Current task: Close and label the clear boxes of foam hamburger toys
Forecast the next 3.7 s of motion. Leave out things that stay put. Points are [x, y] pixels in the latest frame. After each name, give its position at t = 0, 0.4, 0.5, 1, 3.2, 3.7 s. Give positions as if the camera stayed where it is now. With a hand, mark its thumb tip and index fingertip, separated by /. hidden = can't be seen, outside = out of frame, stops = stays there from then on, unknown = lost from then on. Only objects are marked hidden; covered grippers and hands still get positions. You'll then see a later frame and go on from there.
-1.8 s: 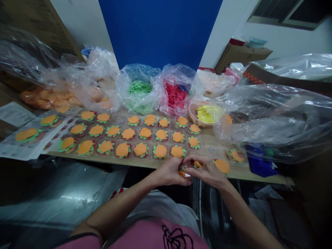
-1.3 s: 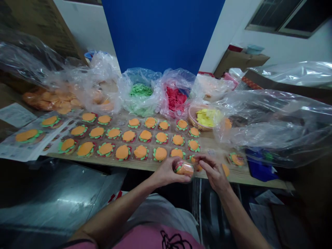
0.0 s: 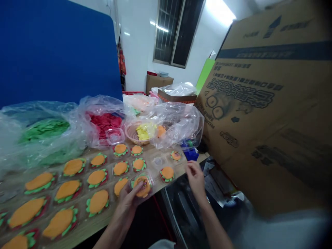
clear box with foam hamburger: [142, 187] [141, 189] [140, 188] [137, 184] hidden [158, 155]
clear box with foam hamburger: [167, 174] [167, 174] [167, 174] [167, 174] [181, 185] [178, 188]
left hand: [145, 183]/[143, 178] [142, 187]/[140, 180] [140, 187]/[138, 181] [135, 181]/[133, 177] unknown
right hand: [186, 165]/[185, 168] [194, 152]/[195, 153] [193, 151]/[195, 153] [195, 156]/[193, 159] [177, 189]/[182, 173] [171, 192]/[178, 172]

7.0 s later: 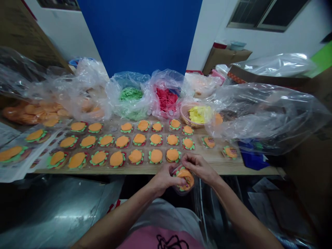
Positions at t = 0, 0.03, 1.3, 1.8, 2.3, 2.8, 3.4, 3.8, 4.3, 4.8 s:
clear box with foam hamburger: [184, 180] [184, 180] [180, 170] [177, 164] [177, 154] [176, 158] [183, 174] [185, 175] [183, 179] [167, 208]
left hand: [187, 184]/[189, 172] [188, 186]/[189, 172] [185, 170]/[183, 162] [181, 163]/[181, 156] [179, 152]/[176, 150] [179, 158]/[177, 153] [189, 179]/[186, 166] [190, 180]/[188, 167] [174, 165]/[186, 177] [165, 191]/[167, 199]
right hand: [181, 163]/[184, 167] [180, 164]/[184, 167] [187, 159]/[191, 168] [186, 161]/[190, 171] [174, 169]/[176, 171] [186, 163]/[186, 168] [191, 161]/[192, 164] [194, 164]/[193, 165] [187, 193]/[180, 166] [168, 205]/[169, 202]

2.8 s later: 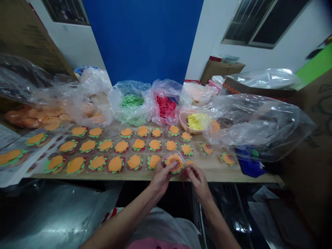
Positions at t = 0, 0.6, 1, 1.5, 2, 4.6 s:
clear box with foam hamburger: [174, 163] [181, 179] [182, 181] [179, 185] [165, 216] [187, 151]
left hand: [178, 163]/[176, 158] [187, 185]/[184, 172] [188, 186]/[186, 173] [173, 170]/[185, 183] [164, 198]/[165, 207] [192, 150]/[186, 148]
right hand: [184, 169]/[184, 173] [189, 166]/[190, 170] [192, 169]/[191, 170] [185, 198]/[179, 172] [166, 213]/[167, 210] [257, 172]/[259, 178]

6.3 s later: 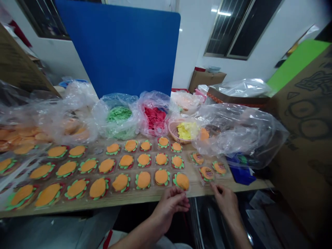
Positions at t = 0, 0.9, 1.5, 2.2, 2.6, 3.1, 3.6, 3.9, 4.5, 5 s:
clear box with foam hamburger: [163, 142] [157, 137] [147, 167] [151, 169] [152, 168] [154, 167] [159, 178] [161, 187] [162, 187] [164, 199]
left hand: [185, 193]/[184, 195] [141, 155]/[147, 155] [139, 160]/[146, 160] [145, 161]/[155, 160] [141, 160]/[156, 159] [152, 163]/[155, 160] [161, 178]/[161, 170] [164, 191]/[165, 176] [166, 188]/[163, 175] [170, 201]/[170, 188]
right hand: [209, 182]/[211, 189] [152, 138]/[163, 127] [159, 142]/[158, 142] [166, 175]/[149, 167] [170, 176]/[154, 171] [170, 172]/[170, 161] [169, 172]/[167, 169] [170, 177]/[171, 182] [176, 184]/[175, 188] [172, 183]/[172, 187]

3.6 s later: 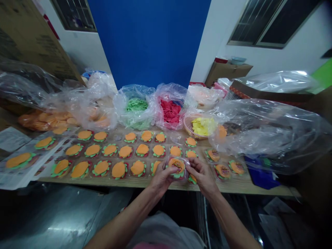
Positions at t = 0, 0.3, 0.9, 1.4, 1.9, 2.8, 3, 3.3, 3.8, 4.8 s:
clear box with foam hamburger: [176, 168] [179, 176] [179, 177] [182, 188] [183, 188] [182, 185] [184, 193] [182, 189] [184, 193] [197, 189]
left hand: [178, 169]/[177, 161] [181, 180]/[182, 167] [183, 178]/[179, 166] [187, 190]/[187, 179] [188, 188]/[185, 180] [188, 191]/[187, 179] [189, 203]/[188, 191] [189, 197]/[185, 186] [188, 202]/[186, 191] [203, 201]/[201, 184]
right hand: [187, 164]/[184, 161] [187, 168]/[187, 173] [192, 176]/[191, 180] [189, 174]/[188, 178] [192, 176]/[190, 181] [193, 175]/[192, 176] [186, 183]/[184, 182] [189, 178]/[190, 182] [184, 182]/[185, 185] [206, 186]/[206, 190]

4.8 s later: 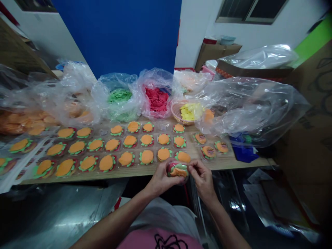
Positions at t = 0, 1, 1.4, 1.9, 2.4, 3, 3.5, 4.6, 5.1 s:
clear box with foam hamburger: [178, 170] [178, 174] [191, 164] [187, 160] [182, 151] [177, 151] [181, 159] [206, 150] hidden
left hand: [185, 180]/[184, 166] [171, 162]/[183, 173] [192, 160]/[190, 157] [188, 154]/[188, 153] [183, 146]/[181, 143] [176, 147]/[175, 144] [183, 155]/[182, 152] [183, 173]/[183, 176] [173, 171]/[173, 174]
right hand: [189, 166]/[189, 170] [198, 166]/[194, 165] [266, 155]/[263, 155] [260, 153]/[256, 157] [245, 161]/[242, 163] [184, 159]/[182, 159] [187, 165]/[184, 167] [202, 142]/[202, 144] [169, 131]/[166, 126]

